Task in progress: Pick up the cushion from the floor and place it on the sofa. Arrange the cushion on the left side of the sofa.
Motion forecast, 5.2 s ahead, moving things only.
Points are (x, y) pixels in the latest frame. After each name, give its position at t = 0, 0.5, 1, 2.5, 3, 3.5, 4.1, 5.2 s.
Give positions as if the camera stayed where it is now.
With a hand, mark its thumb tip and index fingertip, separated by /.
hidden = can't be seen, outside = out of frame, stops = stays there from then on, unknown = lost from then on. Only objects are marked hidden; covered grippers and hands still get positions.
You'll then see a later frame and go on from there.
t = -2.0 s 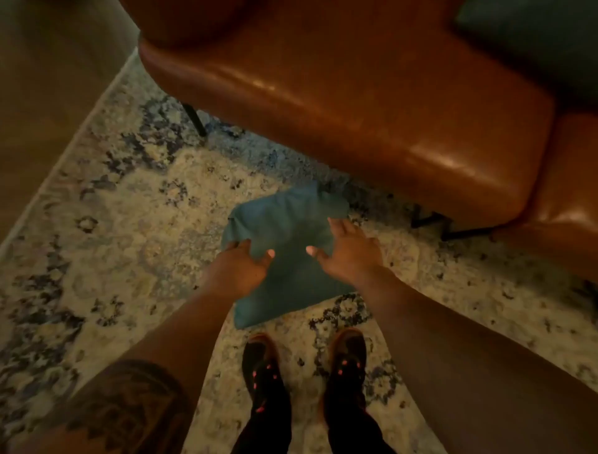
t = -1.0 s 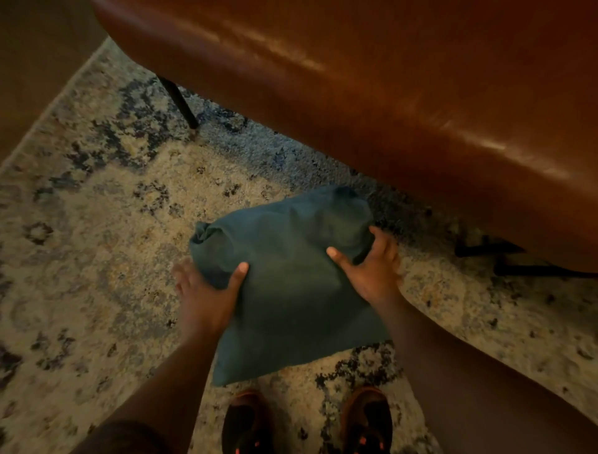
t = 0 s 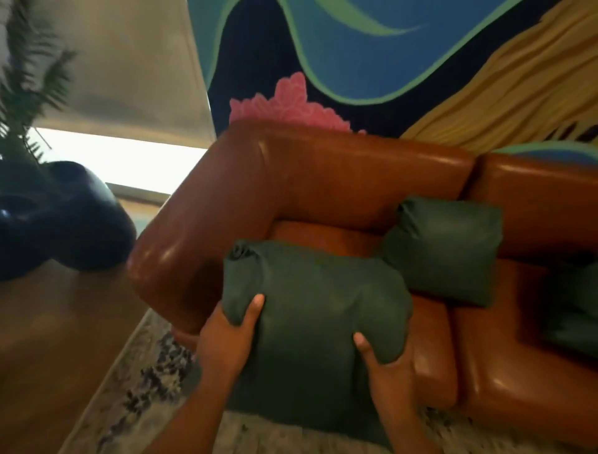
dark green cushion: (308, 337) (332, 215) (321, 223) (326, 208) (322, 215) (321, 222) (321, 227) (322, 217)
left hand: (258, 292)/(239, 292) (289, 190)/(277, 195) (295, 205)/(287, 207) (316, 218)/(295, 191) (315, 250)/(310, 213) (316, 249)/(312, 207) (314, 251)/(312, 209) (293, 182)/(270, 191)
right hand: (349, 333)/(387, 312) (367, 222)/(400, 215) (350, 227)/(375, 219) (320, 222)/(351, 199) (312, 235)/(343, 200) (310, 237)/(345, 207) (310, 238)/(343, 210) (359, 199)/(384, 205)

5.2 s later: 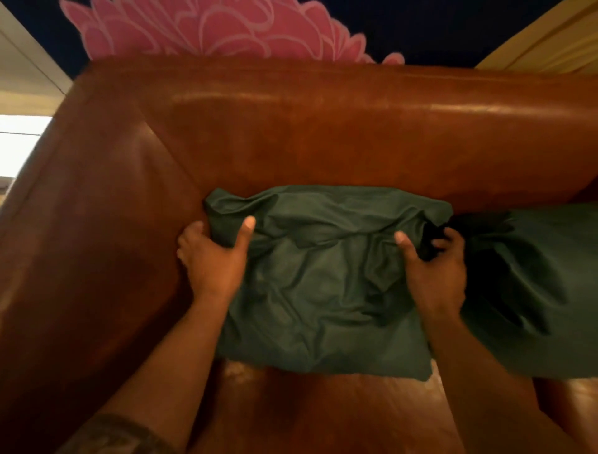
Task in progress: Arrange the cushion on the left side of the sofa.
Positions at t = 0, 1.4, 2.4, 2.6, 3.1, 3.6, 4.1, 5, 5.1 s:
dark green cushion: (325, 281) (331, 266) (333, 280) (331, 286) (331, 286) (329, 270) (331, 273) stops
left hand: (252, 216)/(212, 225) (323, 332)/(315, 247) (322, 249)/(312, 181) (301, 252)/(285, 189) (288, 238)/(270, 180) (312, 256)/(312, 217) (316, 264)/(316, 220) (280, 266)/(231, 233) (288, 262)/(238, 233)
right hand: (397, 232)/(443, 229) (303, 328)/(335, 238) (297, 210)/(317, 177) (312, 217)/(334, 185) (393, 214)/(407, 186) (321, 242)/(330, 203) (327, 252)/(339, 210) (390, 255)/(457, 249) (378, 255)/(442, 247)

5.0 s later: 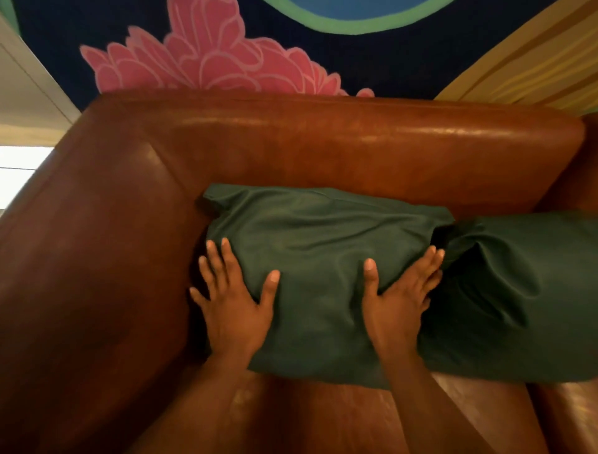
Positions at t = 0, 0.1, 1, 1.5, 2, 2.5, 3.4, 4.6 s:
dark green cushion: (320, 283) (316, 281) (313, 271) (315, 272) (320, 276) (323, 268) (320, 280) (319, 280)
left hand: (269, 270)/(222, 242) (277, 267)/(229, 242) (298, 260)/(279, 222) (308, 267)/(299, 228) (280, 268)/(244, 225) (235, 234)/(229, 229) (294, 209)/(292, 190) (296, 234)/(290, 192)
right hand: (373, 258)/(434, 251) (362, 259)/(420, 251) (316, 251)/(342, 209) (315, 260)/(324, 221) (367, 268)/(416, 233) (391, 238)/(402, 229) (303, 207)/(309, 185) (320, 225)/(328, 192)

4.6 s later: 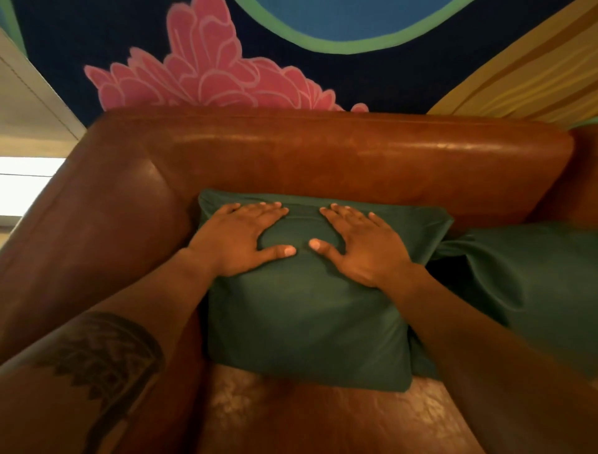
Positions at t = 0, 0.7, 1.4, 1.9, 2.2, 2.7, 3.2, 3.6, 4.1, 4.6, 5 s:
left hand: (292, 248)/(287, 206) (209, 220)/(218, 210) (187, 195)/(198, 196) (217, 169)/(202, 184) (203, 187)/(206, 181) (287, 186)/(286, 172) (284, 224)/(283, 198) (252, 216)/(253, 190) (271, 286)/(282, 260) (282, 295)/(281, 250) (280, 292)/(281, 246)
right hand: (314, 240)/(323, 206) (431, 224)/(408, 207) (440, 223)/(432, 218) (418, 210)/(415, 214) (416, 192)/(428, 210) (321, 180)/(327, 163) (305, 219)/(316, 198) (369, 219)/(385, 204) (287, 291)/(287, 263) (300, 287)/(305, 243) (361, 282)/(375, 235)

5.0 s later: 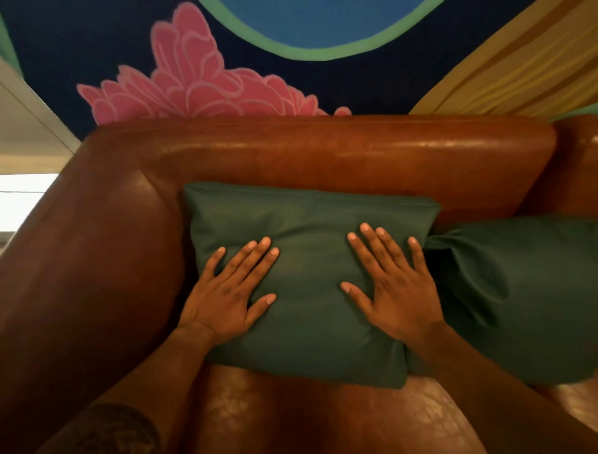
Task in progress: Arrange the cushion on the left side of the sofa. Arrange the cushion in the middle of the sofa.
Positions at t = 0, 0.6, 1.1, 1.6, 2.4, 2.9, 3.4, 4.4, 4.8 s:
dark green cushion: (509, 300) (509, 300) (509, 300) (509, 300) (502, 297) (487, 284) (485, 282) (518, 308) (499, 297)
left hand: (268, 293)/(268, 248) (324, 301)/(319, 262) (418, 267)/(408, 239) (542, 286)/(519, 250) (524, 281)/(516, 248) (492, 260)/(484, 231) (487, 257)/(482, 229) (534, 256)/(523, 236) (526, 280)/(508, 243)
right hand: (347, 281)/(359, 233) (384, 275)/(369, 261) (456, 263)/(449, 239) (556, 276)/(557, 240) (533, 272)/(540, 229) (502, 254)/(517, 216) (502, 250)/(513, 212) outside (522, 271)/(519, 237)

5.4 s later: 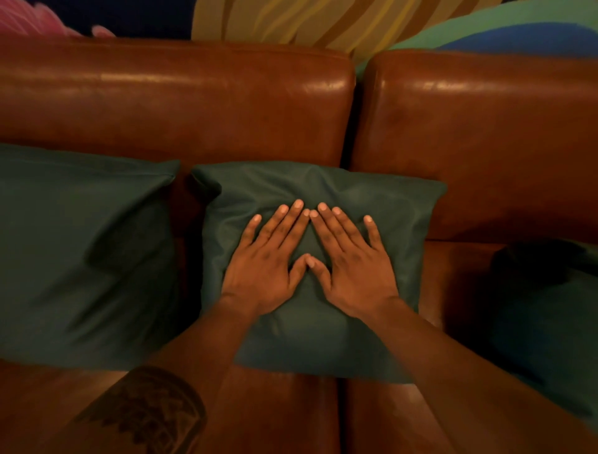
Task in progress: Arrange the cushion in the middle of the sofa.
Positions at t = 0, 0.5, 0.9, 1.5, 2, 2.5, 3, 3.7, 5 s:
dark green cushion: (314, 271) (314, 274) (313, 271) (315, 272) (314, 272) (314, 274) (324, 260) (316, 249) (312, 247)
left hand: (303, 255)/(299, 212) (297, 264)/(285, 212) (297, 258)/(278, 205) (294, 244)/(294, 212) (296, 257)/(293, 210) (270, 246)/(247, 202) (226, 209)/(216, 216) (216, 212)/(163, 179) (234, 172)/(221, 167)
right hand: (313, 257)/(320, 212) (331, 258)/(357, 208) (330, 254)/(357, 204) (318, 226)/(310, 211) (304, 244)/(312, 201) (360, 242)/(395, 199) (411, 211)/(402, 221) (464, 186)/(496, 170) (417, 190)/(424, 190)

